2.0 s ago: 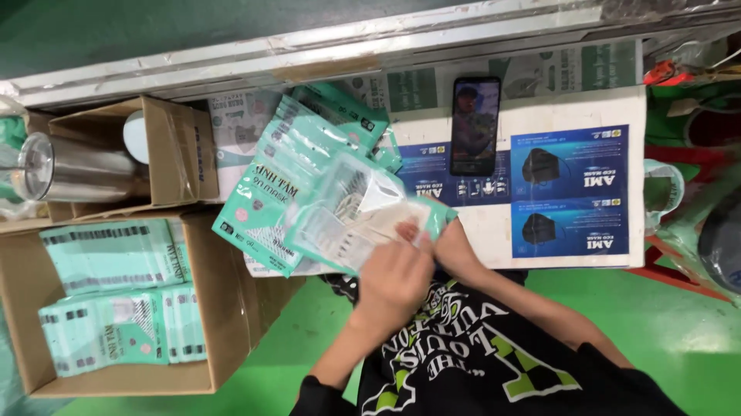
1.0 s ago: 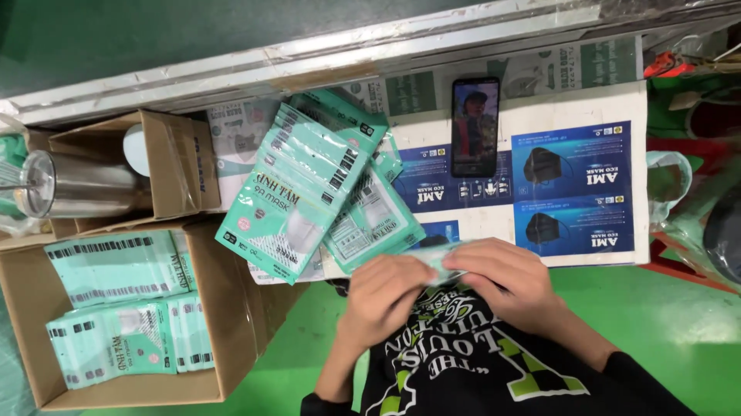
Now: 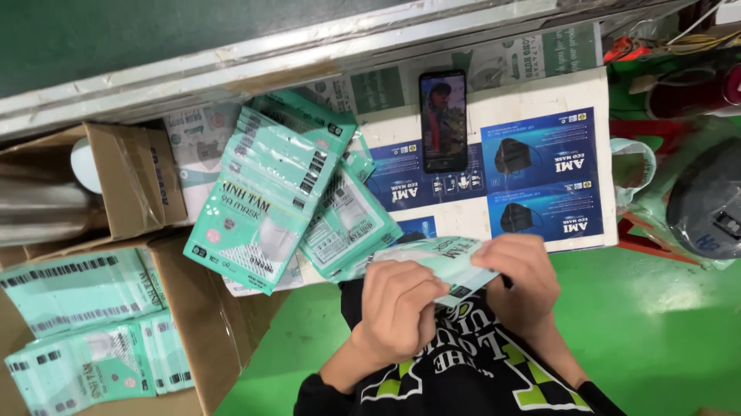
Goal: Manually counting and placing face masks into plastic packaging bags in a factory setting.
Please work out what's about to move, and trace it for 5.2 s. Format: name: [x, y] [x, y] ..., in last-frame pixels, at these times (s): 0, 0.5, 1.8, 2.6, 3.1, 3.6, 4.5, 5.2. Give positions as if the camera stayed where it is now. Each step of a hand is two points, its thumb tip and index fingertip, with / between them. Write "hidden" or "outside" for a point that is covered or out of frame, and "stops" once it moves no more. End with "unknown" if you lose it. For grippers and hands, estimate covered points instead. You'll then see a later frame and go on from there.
teal plastic mask pouch: [438, 263] [427, 263] [116, 43] [116, 43] [116, 43] [116, 43] hidden hidden
stack of white face masks: hidden hidden hidden [315, 180] [390, 213] [435, 244] [408, 236] [439, 223]
left hand: [438, 285]/[445, 281] [384, 284]/[388, 282] [321, 203]/[285, 178] [359, 241]/[332, 206] [414, 255]/[401, 229] [418, 263]/[422, 217] [410, 246]/[388, 212] [426, 254]/[419, 220]
right hand: [488, 257]/[480, 255] [472, 244]/[465, 238] [450, 52]/[463, 21] [348, 259]/[321, 213] [419, 231]/[446, 177] [447, 250]/[448, 198] [460, 151]/[453, 125] [450, 243]/[454, 209]

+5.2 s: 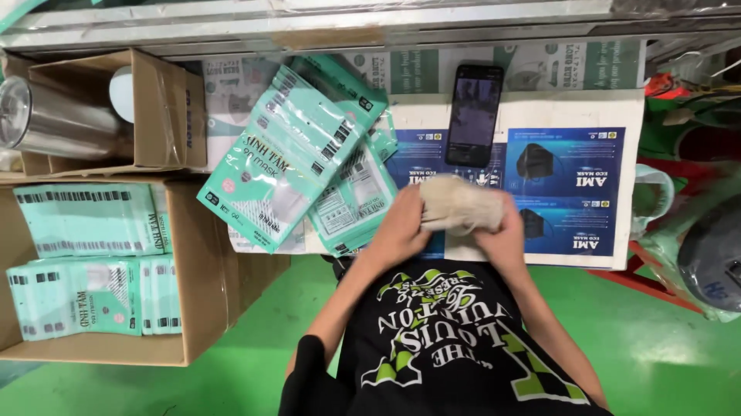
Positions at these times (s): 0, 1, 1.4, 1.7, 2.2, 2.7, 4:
stack of white face masks: [460, 206] [504, 192] [454, 221] [424, 270] [398, 295] [442, 232] hidden
teal plastic mask pouch: [351, 202] [352, 185] [353, 184] [361, 187] [322, 217] [344, 192] [429, 207]
left hand: [441, 234]/[441, 198] [361, 236]/[362, 208] [362, 234]/[365, 210] [356, 233]/[361, 219] [291, 250]/[295, 221] [388, 226]/[376, 205] [458, 258]/[464, 231]
right hand: [466, 229]/[477, 197] [504, 212]/[520, 185] [462, 241]/[460, 220] [444, 272]/[427, 240] [425, 278]/[398, 260] [446, 242]/[449, 213] [470, 249]/[466, 236]

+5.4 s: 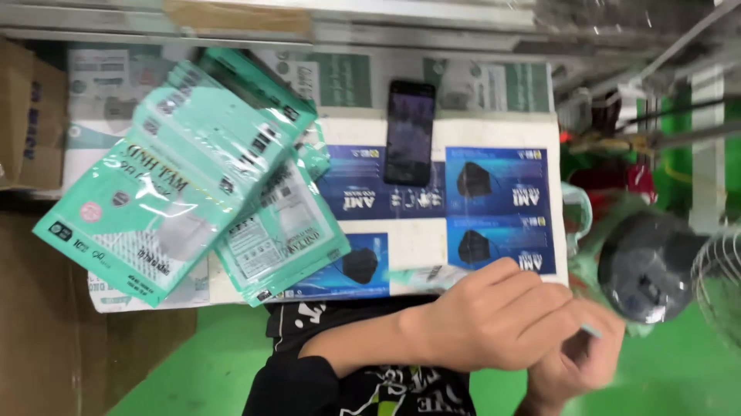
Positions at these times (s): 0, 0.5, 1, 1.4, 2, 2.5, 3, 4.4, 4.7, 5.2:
teal plastic mask pouch: [463, 283] [416, 288] [462, 298] [397, 196] outside stops
stack of white face masks: hidden hidden outside outside outside outside hidden hidden hidden [574, 241]
left hand: [557, 316]/[562, 312] [513, 325]/[529, 306] [418, 270]/[418, 262] [309, 211]/[268, 195] [384, 189]/[399, 177] [478, 261]/[481, 250] [482, 323]/[478, 318] [471, 329]/[516, 312] [472, 325]/[518, 322] [479, 321]/[465, 284]
right hand: [553, 304]/[574, 306] [559, 316]/[565, 316] [530, 300]/[532, 303] [447, 220]/[476, 174] [431, 185]/[424, 172] [475, 132]/[489, 109] [447, 149]/[447, 130] unknown

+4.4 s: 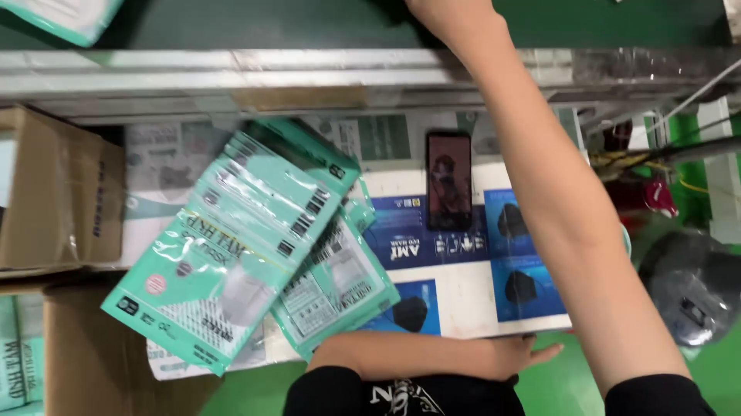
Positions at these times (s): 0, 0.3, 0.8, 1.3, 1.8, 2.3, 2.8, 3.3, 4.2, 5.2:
stack of white face masks: hidden hidden [632, 289] [418, 296] [392, 284] [417, 309] [418, 313] [417, 336] [451, 327] [497, 287]
teal plastic mask pouch: [336, 287] [336, 287] [336, 287] [336, 287] [336, 287] [336, 287] [336, 287] [336, 287] [336, 287] [322, 280]
left hand: [513, 369]/[560, 350] [516, 366]/[566, 361] [551, 387]/[529, 346] [392, 355]/[386, 306] [419, 316]/[402, 281] [417, 333]/[397, 267] [420, 336]/[390, 271] [422, 333]/[402, 287] [451, 342]/[435, 283] [330, 347]/[335, 311]

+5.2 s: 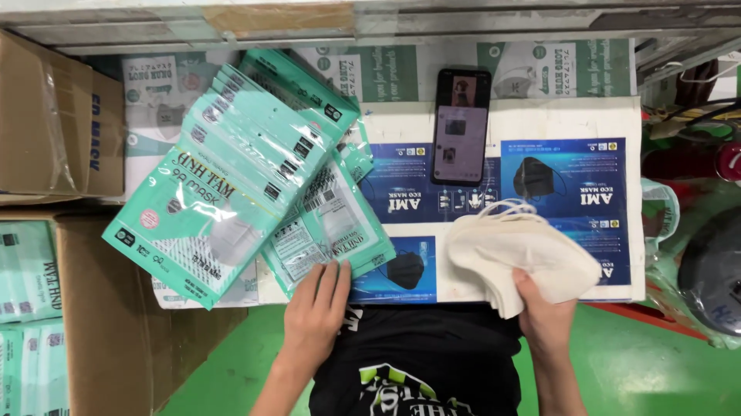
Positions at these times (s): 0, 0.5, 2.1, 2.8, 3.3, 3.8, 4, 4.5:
stack of white face masks: [521, 257] [397, 373] [551, 251] hidden hidden hidden hidden hidden
teal plastic mask pouch: [328, 231] [339, 237] [538, 240] [625, 299] [595, 318] [548, 290] [530, 300] [527, 287]
left hand: [334, 297]/[342, 263] [334, 311]/[354, 270] [579, 356]/[570, 353] outside [658, 385]/[686, 376] [618, 376]/[627, 351] [590, 352]/[598, 338] [552, 316]/[569, 299]
right hand: [518, 273]/[541, 241] [429, 370]/[395, 350] [544, 320]/[547, 296] unknown

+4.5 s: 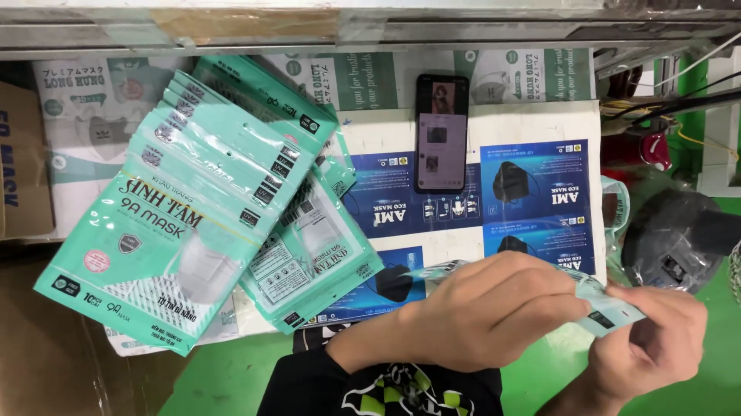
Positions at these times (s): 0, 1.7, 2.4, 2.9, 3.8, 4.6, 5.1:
teal plastic mask pouch: [533, 289] outside outside outside hidden hidden hidden
stack of white face masks: hidden hidden [434, 207] [411, 261] [432, 224] [375, 352] [361, 350]
left hand: [556, 315]/[579, 300] [307, 132]/[279, 91] [422, 247]/[406, 201] [412, 283]/[396, 211] [410, 278]/[408, 253] [260, 287]/[270, 255] [272, 281]/[283, 243]

